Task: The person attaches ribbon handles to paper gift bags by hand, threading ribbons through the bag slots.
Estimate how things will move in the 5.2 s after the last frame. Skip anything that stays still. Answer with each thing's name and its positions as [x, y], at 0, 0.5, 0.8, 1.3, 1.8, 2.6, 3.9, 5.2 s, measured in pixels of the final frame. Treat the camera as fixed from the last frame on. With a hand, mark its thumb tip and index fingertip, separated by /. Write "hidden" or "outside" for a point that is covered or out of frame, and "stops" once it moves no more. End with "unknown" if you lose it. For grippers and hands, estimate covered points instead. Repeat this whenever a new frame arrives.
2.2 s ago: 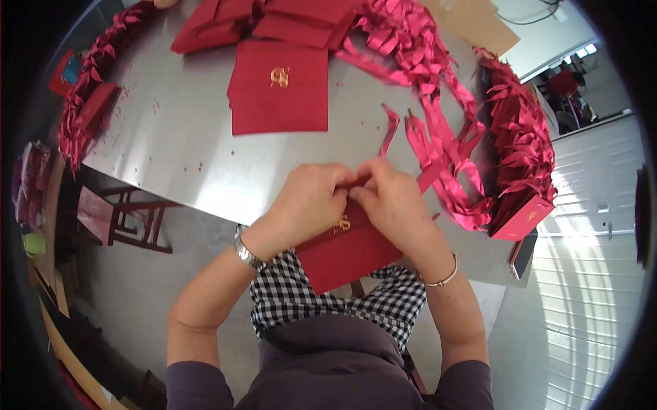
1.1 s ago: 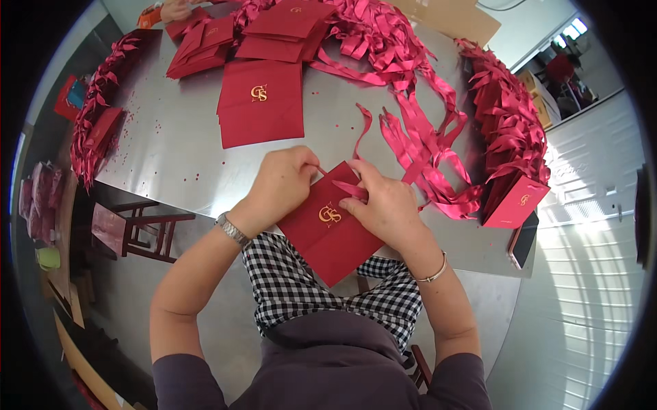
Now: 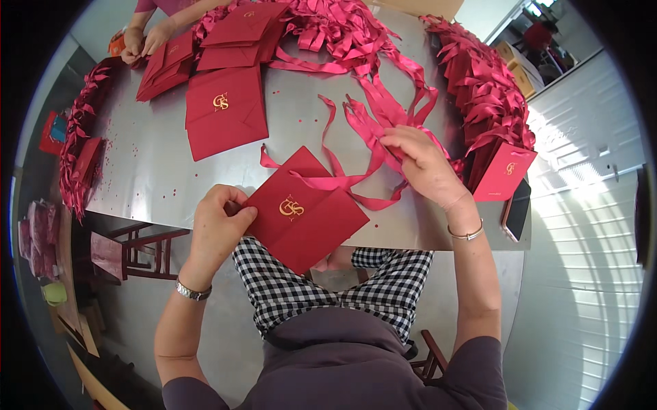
red paper gift bag: [303, 211] [294, 196] [315, 192] [321, 198] [316, 204] [304, 215] [316, 192] [310, 186]
pink satin ribbon: [344, 181] [347, 155] [382, 189] [339, 163] [343, 165] [342, 166] [328, 164] [286, 171]
left hand: [250, 210]/[242, 205] [243, 188]/[241, 184] [269, 176]/[267, 173] [280, 183]/[278, 176] [281, 185]/[280, 178] [275, 191]/[279, 186] [273, 189]/[278, 187] [256, 146]/[267, 136]
right hand: [405, 155]/[388, 137] [399, 154]/[394, 141] [435, 232]/[412, 215] [355, 229]/[352, 183] [317, 205]/[315, 195] [290, 191]/[304, 193] [287, 199]/[303, 201] [314, 233]/[332, 173]

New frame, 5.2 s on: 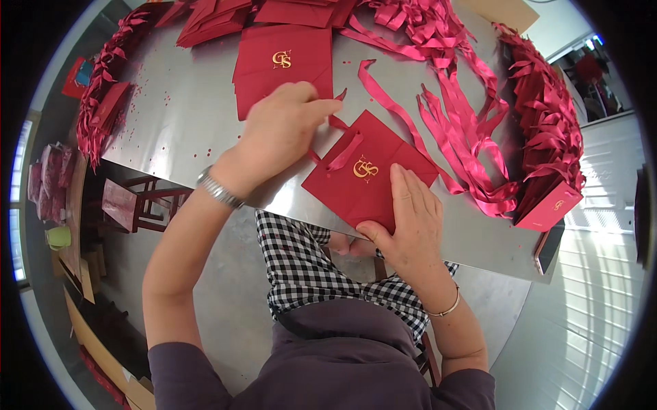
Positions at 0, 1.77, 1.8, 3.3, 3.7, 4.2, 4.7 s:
red paper gift bag: [370, 174] [411, 156] [404, 166] [361, 211] [362, 212] [352, 216] [355, 217]
pink satin ribbon: [345, 152] [327, 93] [319, 87] [347, 120] [347, 119] [369, 118] [346, 131]
pink satin ribbon: [402, 115] [434, 86] [447, 87] [442, 198] [438, 189] [442, 199] [366, 171]
left hand: [315, 117]/[330, 108] [307, 155]/[317, 143] [297, 166]/[311, 159] [356, 161]/[356, 145] [349, 162]/[354, 142] [354, 158]/[364, 149] [317, 142]/[318, 139]
right hand: [361, 226]/[397, 166] [438, 65]/[432, 57] [455, 69]/[449, 58] [366, 168]/[370, 162] [362, 156]/[371, 143] [356, 167]/[373, 155] [356, 178]/[369, 148]

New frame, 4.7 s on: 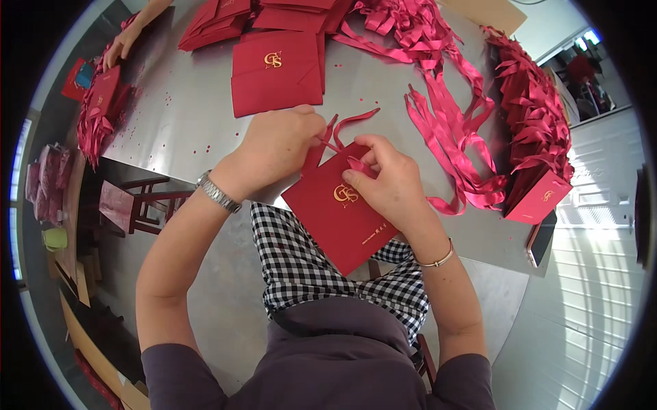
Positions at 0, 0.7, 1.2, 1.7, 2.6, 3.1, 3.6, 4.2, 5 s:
red paper gift bag: [347, 210] [350, 212] [304, 162] hidden hidden [359, 181] [367, 176] stops
pink satin ribbon: [339, 128] [339, 133] hidden hidden hidden [370, 110] [368, 112] [367, 112] [362, 110]
pink satin ribbon: [357, 166] [362, 171] [405, 172] hidden hidden [433, 173] [382, 145] [385, 144] [381, 139]
left hand: [311, 139]/[312, 136] [314, 203]/[306, 182] [275, 142]/[268, 132] [320, 162]/[329, 136] [328, 118]/[331, 106] [321, 154]/[312, 140] [325, 166]/[327, 153] [324, 159]/[327, 154] [323, 159]/[323, 152]
right hand: [348, 173]/[360, 145] [360, 181]/[362, 153] [425, 205]/[429, 182] [395, 180]/[407, 147] [388, 184]/[388, 173] [441, 212]/[434, 198] [349, 173]/[358, 176] [347, 160]/[359, 173] [342, 160]/[355, 169]

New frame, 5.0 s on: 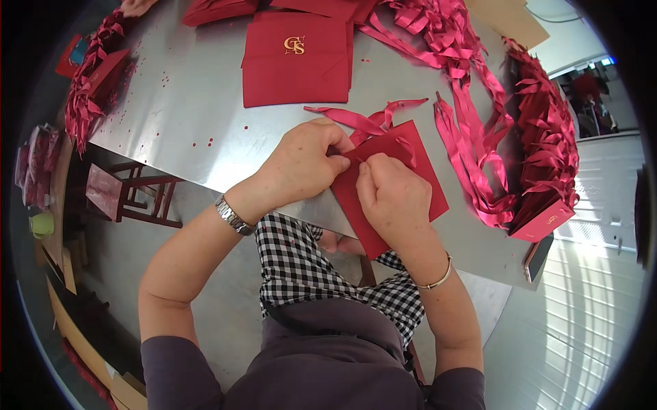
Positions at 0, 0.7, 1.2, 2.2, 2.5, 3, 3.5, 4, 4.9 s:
red paper gift bag: [386, 184] [385, 184] [387, 180] [384, 164] [383, 165] [381, 165] [383, 159] [385, 163] [382, 168]
pink satin ribbon: [388, 115] [387, 115] [382, 106] [350, 100] [348, 101] [341, 103] [351, 97] [356, 94] hidden
pink satin ribbon: [407, 150] [405, 148] [404, 138] [391, 177] [391, 178] [357, 153] [359, 139] [346, 142] [324, 173]
left hand: [340, 163]/[341, 155] [340, 161]/[338, 155] [334, 161]/[331, 155] [324, 166]/[328, 159] [327, 167]/[329, 164] [267, 130]/[266, 128] [311, 122]/[320, 103] [312, 121]/[313, 119] [376, 133]/[379, 105]
right hand: [362, 167]/[375, 179] [362, 168]/[373, 179] [359, 167]/[365, 171] [407, 185]/[416, 175] [387, 173]/[389, 198] [380, 185]/[396, 200] [383, 195]/[396, 204] [377, 197]/[394, 208] [422, 116]/[427, 116]

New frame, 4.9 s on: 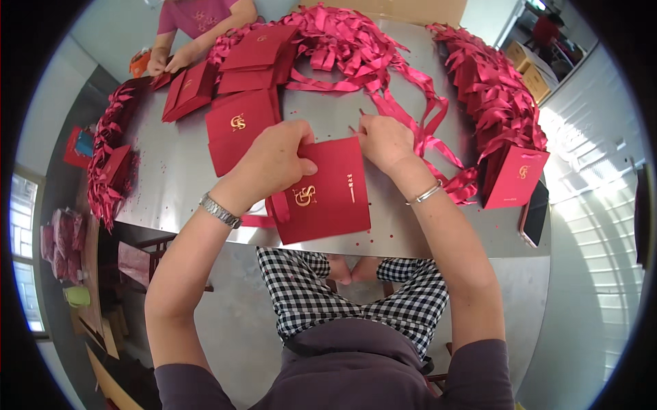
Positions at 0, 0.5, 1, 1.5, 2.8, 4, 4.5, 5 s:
red paper gift bag: [322, 191] [307, 195] [453, 165] [509, 188] [516, 163] [516, 151] [524, 159] [524, 159]
pink satin ribbon: [277, 207] [262, 179] [403, 162] [502, 159] [512, 144] [516, 131] hidden hidden
red paper gift bag: [242, 129] [242, 129] [242, 129] [242, 129] [242, 129] [242, 129] [247, 134] [315, 197]
left hand: [307, 166]/[302, 144] [280, 225]/[282, 223] [315, 156]/[334, 128] [502, 213]/[499, 202] [487, 165]/[482, 161] [484, 167]/[477, 142] [239, 149]/[229, 135] [304, 186]/[293, 163]
right hand: [359, 136]/[367, 134] [403, 129]/[409, 126] [411, 187]/[427, 164] [529, 210]/[538, 203] [494, 192]/[517, 177] [502, 191]/[516, 174] [426, 179]/[425, 158] [371, 113]/[378, 104]

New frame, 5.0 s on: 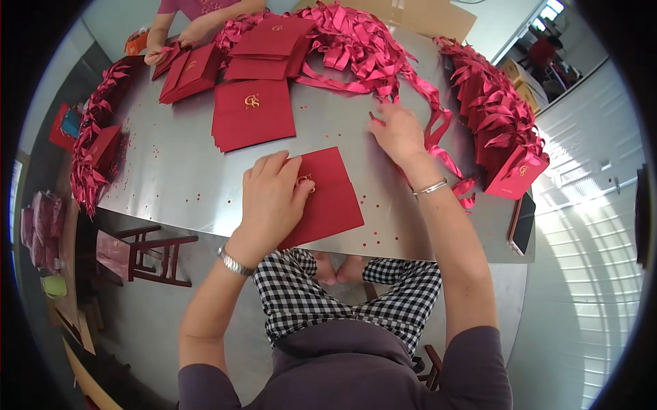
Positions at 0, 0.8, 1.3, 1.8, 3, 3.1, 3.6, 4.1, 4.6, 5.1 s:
red paper gift bag: [318, 195] [352, 208] [342, 205] [334, 207] [336, 212] [332, 214] [334, 215] [332, 217] [342, 223] [343, 224]
pink satin ribbon: hidden [408, 174] [428, 216] [429, 215] [438, 203] [443, 196] [448, 202] [360, 179] [358, 190] [355, 190]
left hand: [307, 183]/[298, 158] [338, 182]/[335, 166] [343, 182]/[343, 172] [348, 173]/[345, 172] [342, 180]/[344, 173] [340, 180]/[342, 172] [341, 177]/[346, 169] [340, 159]/[344, 161] [321, 164]/[321, 161] [290, 174]/[292, 163]
right hand: [374, 115]/[381, 107] [393, 134]/[398, 132] [361, 178]/[365, 177] [362, 179]/[368, 183] [359, 173]/[362, 174] [356, 175]/[361, 174] [353, 175]/[362, 170] [349, 183]/[361, 173] [345, 198]/[359, 166] [353, 201]/[359, 164]

